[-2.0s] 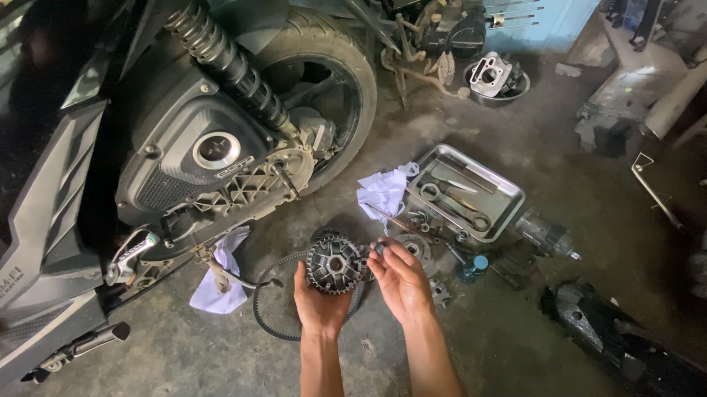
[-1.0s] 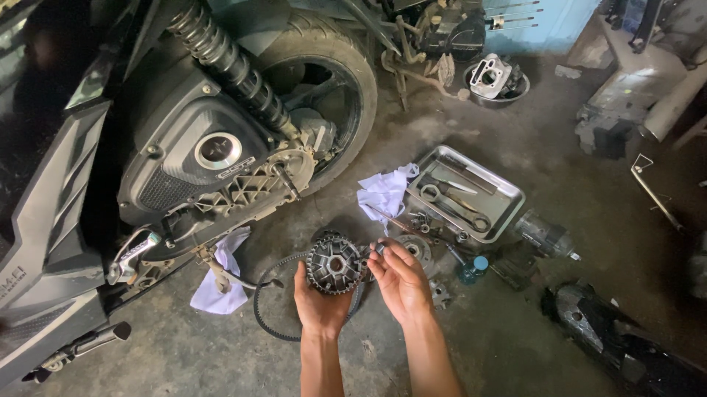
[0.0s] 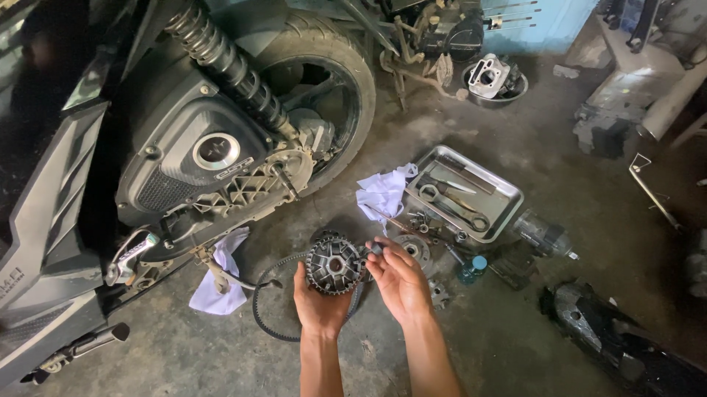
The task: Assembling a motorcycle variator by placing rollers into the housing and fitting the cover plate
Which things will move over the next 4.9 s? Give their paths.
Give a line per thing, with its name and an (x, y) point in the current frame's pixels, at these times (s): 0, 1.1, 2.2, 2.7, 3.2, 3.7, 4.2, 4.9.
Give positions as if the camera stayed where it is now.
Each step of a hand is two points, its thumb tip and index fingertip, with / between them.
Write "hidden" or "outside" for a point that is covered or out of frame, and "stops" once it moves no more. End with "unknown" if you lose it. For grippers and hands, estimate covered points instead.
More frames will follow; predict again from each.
round metal variator housing: (334, 266) (353, 270) (344, 272) (333, 271) (330, 266) stops
small grey variator roller: (376, 248) (424, 309) hidden hidden hidden hidden hidden hidden
small grey variator roller: hidden hidden hidden (352, 269) (351, 267) (376, 257) (379, 254) (377, 251)
left hand: (301, 262)/(325, 245) (323, 264)/(343, 248) (315, 275)/(333, 255) (300, 264)/(324, 251) (304, 269)/(322, 253) (299, 269)/(317, 252) stops
right hand: (386, 254)/(379, 240) (429, 309)/(428, 306) (380, 265)/(382, 253) (352, 278)/(352, 264) (351, 277)/(352, 265) (385, 263)/(384, 259) (389, 259)/(381, 245) (386, 256)/(378, 244)

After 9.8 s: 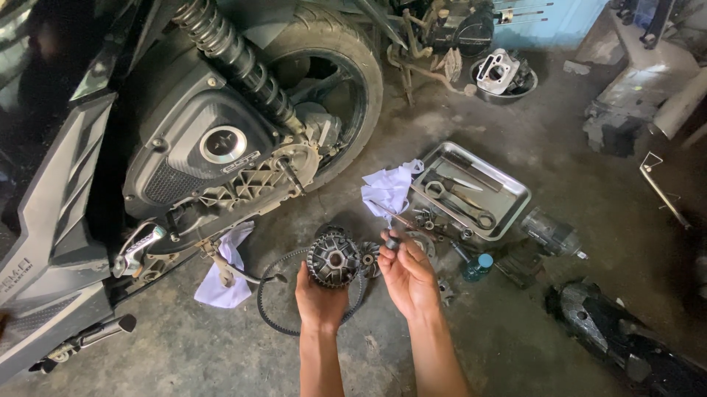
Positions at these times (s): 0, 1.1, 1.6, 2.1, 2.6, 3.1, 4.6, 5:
round metal variator housing: (334, 260) (334, 261) (332, 261) (332, 261) (333, 261) (334, 261) (338, 263) (353, 265)
small grey variator roller: (392, 243) (387, 246) (387, 247) (387, 249) (386, 247) (385, 246) (432, 259) (427, 296)
left hand: (306, 261)/(323, 246) (305, 261)/(323, 246) (306, 261)/(323, 245) (305, 262)/(323, 248) (305, 262)/(324, 247) (306, 263)/(324, 248) (305, 263)/(326, 246) (322, 261)/(341, 248)
right hand: (399, 252)/(392, 235) (394, 254)/(393, 239) (395, 254)/(392, 241) (393, 255)/(391, 241) (394, 255)/(390, 242) (393, 254)/(389, 241) (431, 244)/(439, 253) (424, 295)/(431, 295)

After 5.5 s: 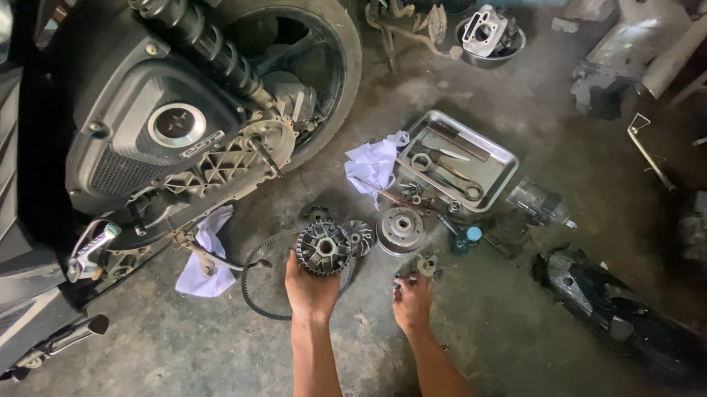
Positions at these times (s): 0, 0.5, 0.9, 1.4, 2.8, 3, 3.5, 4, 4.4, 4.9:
round metal variator housing: (324, 248) (320, 250) (317, 254) (320, 250) (316, 250) (316, 250) (317, 250) (314, 248) (312, 245) (304, 205)
small grey variator roller: hidden hidden (339, 250) (340, 256) (374, 256) (372, 235) (363, 223) (356, 222) (349, 225) (337, 190)
left hand: (290, 248)/(313, 230) (285, 256)/(308, 232) (282, 253)/(304, 237) (288, 241)/(318, 234) (278, 244)/(304, 229) (276, 243)/(303, 228) (279, 242)/(303, 229) (280, 247)/(305, 227) (278, 246)/(303, 226) (266, 200)/(292, 185)
right hand: (394, 292)/(394, 282) (385, 256)/(391, 246) (345, 257)/(340, 244) (340, 265)/(339, 249) (385, 262)/(373, 240) (382, 240)/(370, 221) (373, 227)/(365, 204) (364, 229)/(360, 212) (360, 230)/(355, 219) (344, 189)/(337, 179)

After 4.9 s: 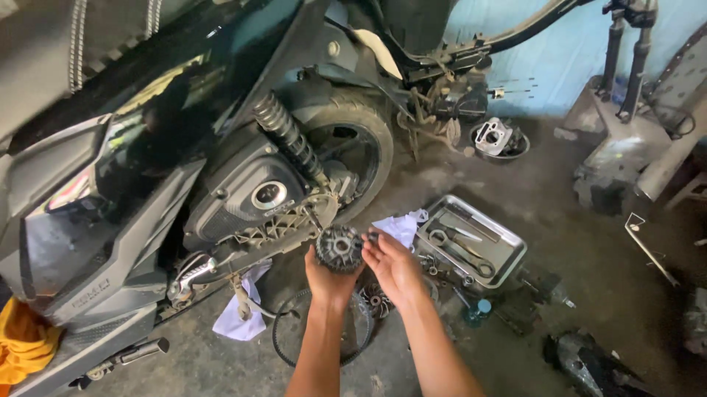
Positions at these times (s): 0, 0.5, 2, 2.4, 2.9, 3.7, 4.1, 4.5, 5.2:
round metal variator housing: (340, 248) (343, 234) (347, 229) (338, 246) (351, 248) (353, 250) (352, 250) stops
small grey variator roller: (372, 237) (368, 220) (376, 222) (380, 245) stops
left hand: (310, 241)/(332, 230) (309, 222)/(338, 217) (315, 216)/(336, 211) (304, 230)/(332, 227) (318, 232)/(345, 232) stops
right hand: (378, 237)/(372, 228) (375, 218)/(369, 207) (380, 218)/(379, 212) (389, 247)/(383, 233) (394, 241)/(384, 230) (395, 240)/(386, 229) (396, 241)/(387, 229) (395, 243)/(391, 233) (395, 246)/(383, 231)

